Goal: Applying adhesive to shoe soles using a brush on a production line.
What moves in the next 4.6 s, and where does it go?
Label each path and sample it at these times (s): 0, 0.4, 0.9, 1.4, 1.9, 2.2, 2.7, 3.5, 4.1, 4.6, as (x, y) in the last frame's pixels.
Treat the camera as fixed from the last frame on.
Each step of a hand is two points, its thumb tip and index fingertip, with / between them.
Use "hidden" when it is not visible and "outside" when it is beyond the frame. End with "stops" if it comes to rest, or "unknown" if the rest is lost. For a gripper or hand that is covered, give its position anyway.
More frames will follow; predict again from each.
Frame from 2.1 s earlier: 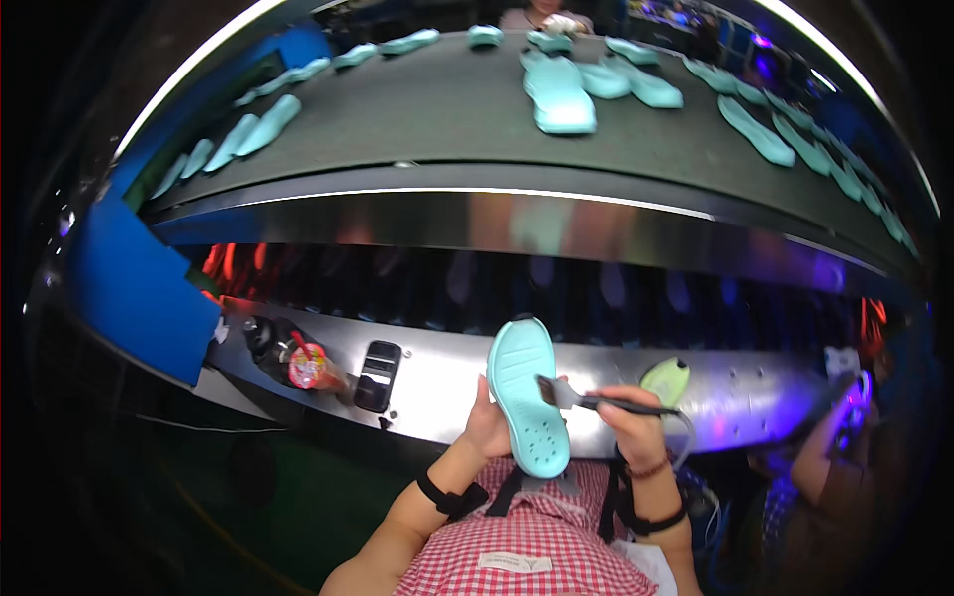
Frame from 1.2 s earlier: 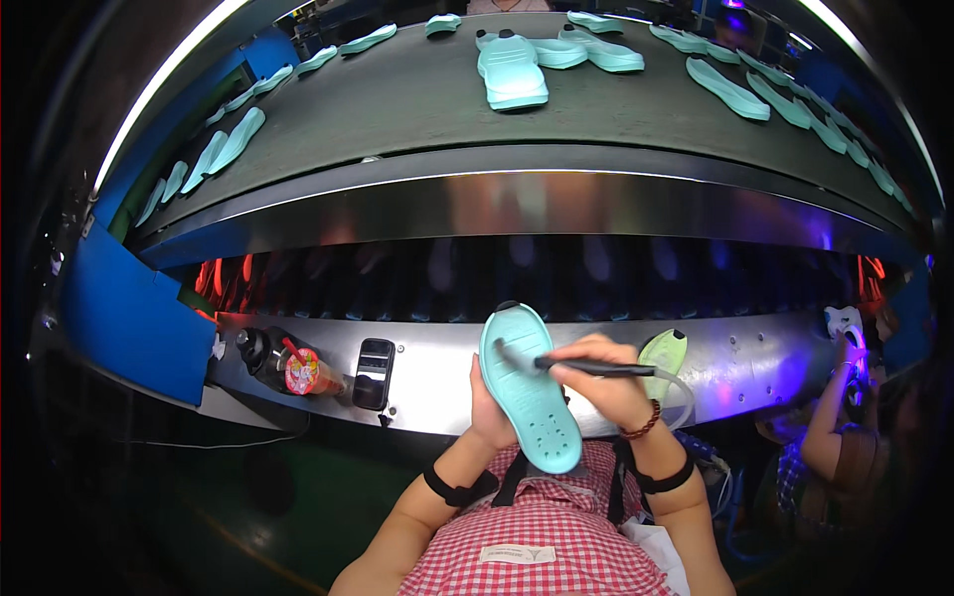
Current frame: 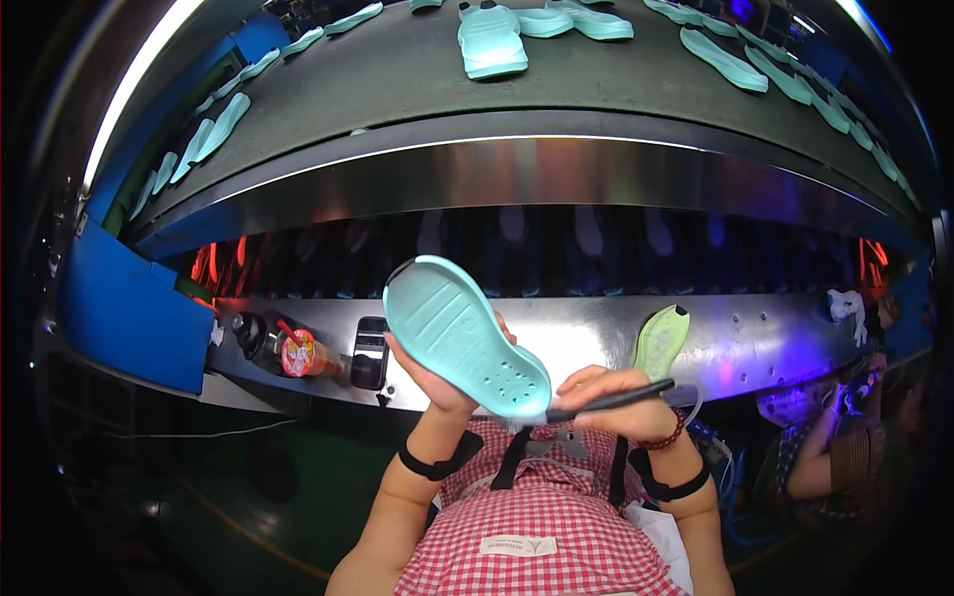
black-handled glue brush: (593, 404) (592, 418) (613, 430) (616, 424) (565, 421) (576, 400) (598, 402) (591, 407) (595, 437) (610, 391)
turquoise shoe sole: (467, 340) (541, 326) (561, 383) (528, 376) (508, 360) (503, 365) (475, 335) (529, 292) (570, 382) (567, 353)
left hand: (384, 335)/(473, 296) (482, 348)/(526, 331) (523, 368)/(548, 372) (459, 365)/(503, 369) (453, 333)/(527, 321) (440, 334)/(525, 315) (412, 326)/(484, 295) (456, 322)/(520, 296) (537, 365)/(561, 366) (531, 344)/(563, 341)
right hand: (578, 424)/(564, 405) (570, 436)/(556, 417) (604, 442)/(584, 433) (602, 435)/(589, 421) (555, 421)/(550, 408) (564, 405)/(560, 386) (588, 415)/(577, 398) (573, 424)/(561, 405) (595, 445)/(570, 436) (601, 411)/(585, 388)

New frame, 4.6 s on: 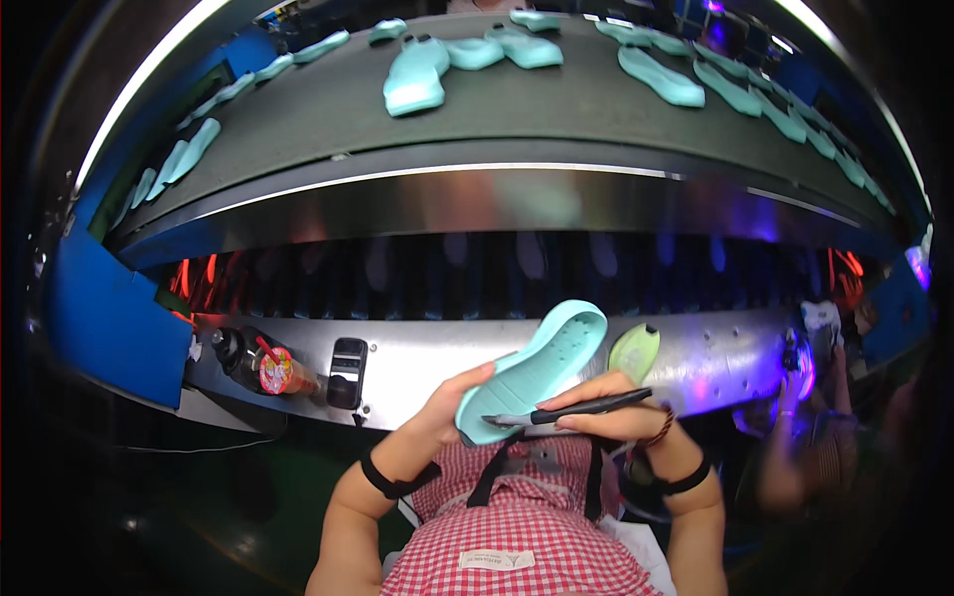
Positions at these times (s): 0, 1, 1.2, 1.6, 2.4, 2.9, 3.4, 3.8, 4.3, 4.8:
black-handled glue brush: (574, 408) (602, 371) (591, 368) (597, 372) (572, 363) (552, 433) (565, 384) (576, 442) (572, 401) (598, 444)
turquoise shoe sole: (532, 372) (287, 160) (232, 136) stops
turquoise shoe sole: (416, 76) (416, 76) (416, 76) (401, 99) (511, 377) (484, 369) (501, 377) (454, 364) (485, 319) (560, 390)
left hand: (497, 364)/(529, 361) (239, 221)/(290, 169) (307, 117)/(316, 110) (408, 129)/(393, 126) (452, 352)/(522, 340) (435, 352)/(489, 338) (444, 350)/(512, 341) (380, 360)/(465, 328) (410, 368)/(477, 335) (507, 386)/(539, 392)
right hand: (565, 427)/(549, 406) (607, 373)/(597, 362) (593, 370)/(586, 357) (589, 378)/(589, 360) (564, 372)/(559, 359) (539, 430)/(533, 418) (547, 394)/(541, 374) (555, 460)/(544, 446) (566, 412)/(555, 397) (580, 462)/(564, 449)

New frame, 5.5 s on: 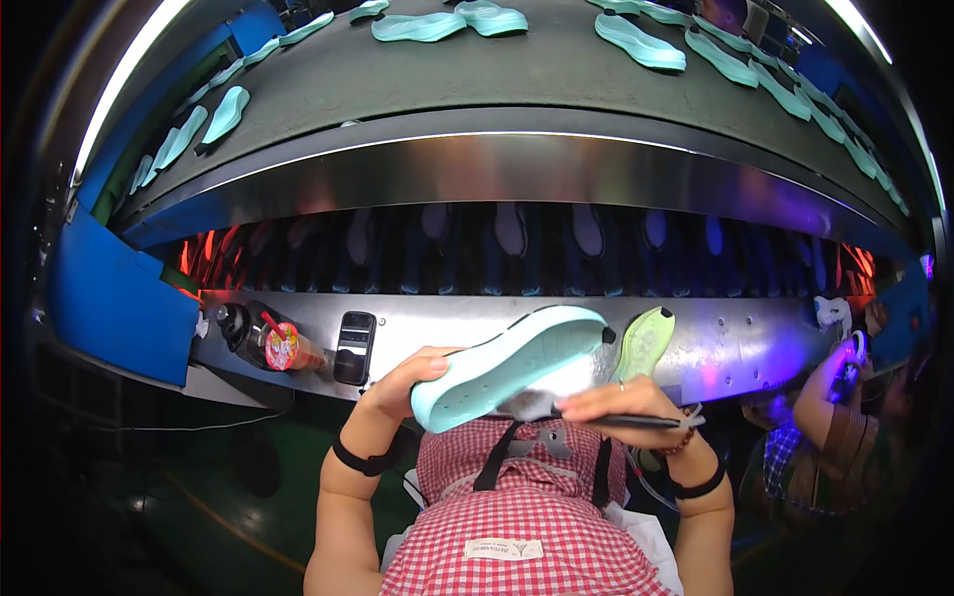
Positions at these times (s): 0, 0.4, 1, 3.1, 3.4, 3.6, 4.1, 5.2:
black-handled glue brush: (599, 417) (559, 379) (567, 423) (571, 426) (589, 436) (596, 414) (641, 330) (604, 341)
turquoise shoe sole: (510, 368) (488, 367) (466, 340) (552, 352) (536, 379) (536, 372) (549, 342) hidden
left hand: (440, 363)/(485, 354) (424, 331)/(503, 320) (397, 319)/(475, 287) (497, 333)/(540, 332) (511, 364)/(531, 363) (511, 365)/(528, 362) (515, 338)/(549, 334) (333, 32)/(336, 38)
right hand: (588, 428)/(573, 416) (545, 389)/(540, 367) (532, 433)/(520, 411) (561, 443)/(540, 431) (583, 432)/(558, 425) (595, 424)/(572, 409) (628, 323)/(626, 303) (601, 340)/(592, 331)

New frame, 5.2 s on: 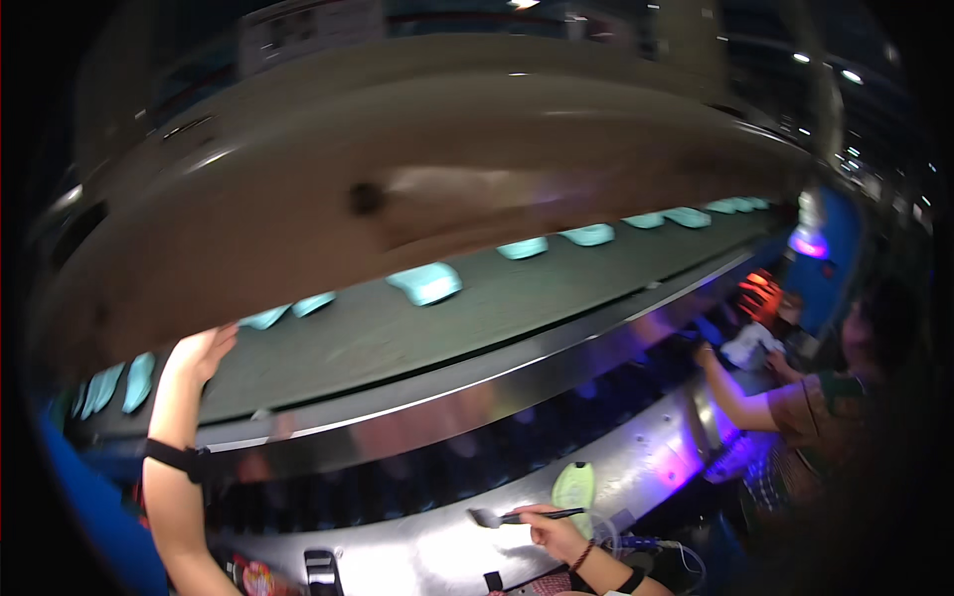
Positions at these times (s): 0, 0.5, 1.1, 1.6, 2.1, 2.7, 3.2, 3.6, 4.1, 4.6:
black-handled glue brush: (528, 517) (530, 513) (532, 507) (555, 507) (516, 515) (525, 531) (532, 562) (530, 542) (541, 538) (556, 545)
turquoise shoe sole: (264, 316) (288, 310) (295, 337) (325, 485) (482, 552) (481, 547) (477, 545) (441, 523) (427, 528) (429, 529)
left hand: (224, 315)/(228, 313) (314, 298)/(306, 277) (273, 366)/(266, 354) (298, 533)/(326, 495) (423, 544)/(487, 525) (421, 535)/(474, 512) (419, 530)/(474, 509) (380, 528)/(438, 496) (360, 538)/(421, 498) (363, 538)/(417, 500)

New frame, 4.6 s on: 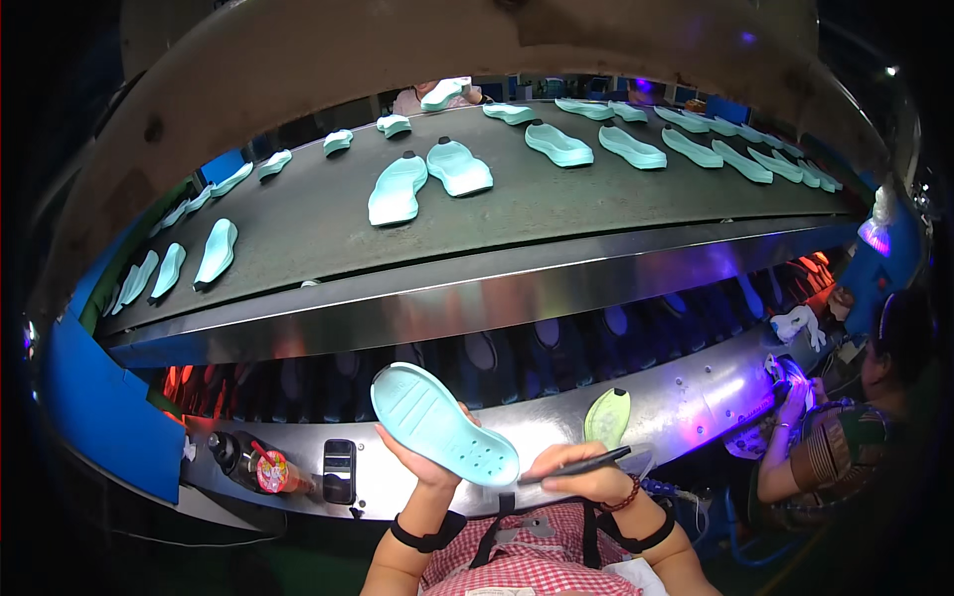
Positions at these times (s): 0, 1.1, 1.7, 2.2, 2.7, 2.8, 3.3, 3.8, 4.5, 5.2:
black-handled glue brush: (566, 469) (555, 464) (559, 459) (584, 488) (601, 488) (587, 471) (570, 456) (565, 463) (571, 491) (574, 460)
turquoise shoe sole: (444, 426) (446, 422) (502, 396) (545, 445) (518, 454) (517, 455) (502, 461) (498, 448) (467, 422) (487, 394)
left hand: (376, 428)/(439, 394) (374, 425)/(445, 394) (452, 422)/(486, 406) (498, 442)/(526, 442) (466, 451)/(497, 447) (457, 456)/(492, 449) (446, 431)/(506, 422) (436, 421)/(509, 411) (401, 417)/(471, 386) (447, 425)/(493, 393)
right hand: (538, 489)/(527, 474) (534, 481)/(525, 469) (536, 472)/(528, 459) (562, 502)/(547, 492) (588, 510)/(568, 503) (581, 483)/(569, 472) (554, 469)/(550, 457) (546, 471)/(542, 456) (563, 497)/(555, 485) (554, 479)/(547, 465)

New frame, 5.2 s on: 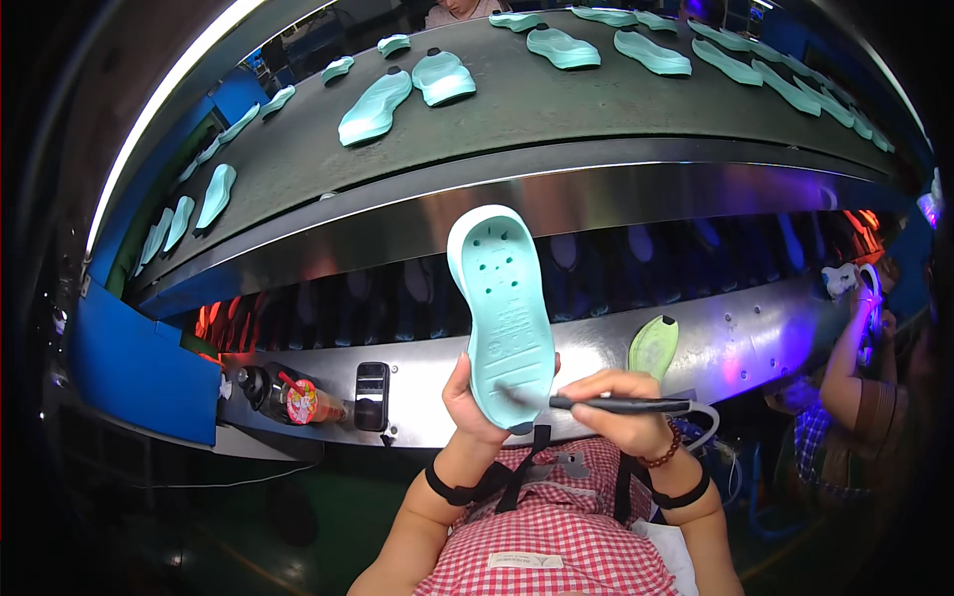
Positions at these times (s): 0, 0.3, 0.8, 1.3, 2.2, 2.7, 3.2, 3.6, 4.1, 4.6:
black-handled glue brush: (596, 404) (598, 410) (588, 446) (606, 436) (597, 384) (590, 414) (627, 366) (606, 366) (632, 358) (658, 352)
turquoise shoe sole: (502, 317) (517, 315) (572, 363) (562, 391) (551, 354) (533, 349) (273, 146) (263, 151) stops
turquoise shoe sole: (374, 107) (374, 107) (374, 107) (374, 107) (374, 107) (374, 107) (374, 107) (360, 87) (432, 85) (437, 350)
left hand: (456, 352)/(510, 316) (462, 348)/(520, 318) (518, 351)/(560, 353) (532, 381)/(554, 381) (513, 357)/(548, 350) (496, 363)/(517, 343) (243, 163)/(269, 166) (388, 147)/(382, 97) (419, 162)/(402, 153) (401, 367)/(459, 334)
right hand: (572, 423)/(564, 406) (580, 412)/(570, 393) (587, 453)/(569, 441) (615, 445)/(589, 441) (590, 390)/(583, 376) (590, 425)/(577, 409) (635, 366)/(621, 359) (604, 371)/(590, 369) (628, 365)/(623, 347) (652, 360)/(650, 342)

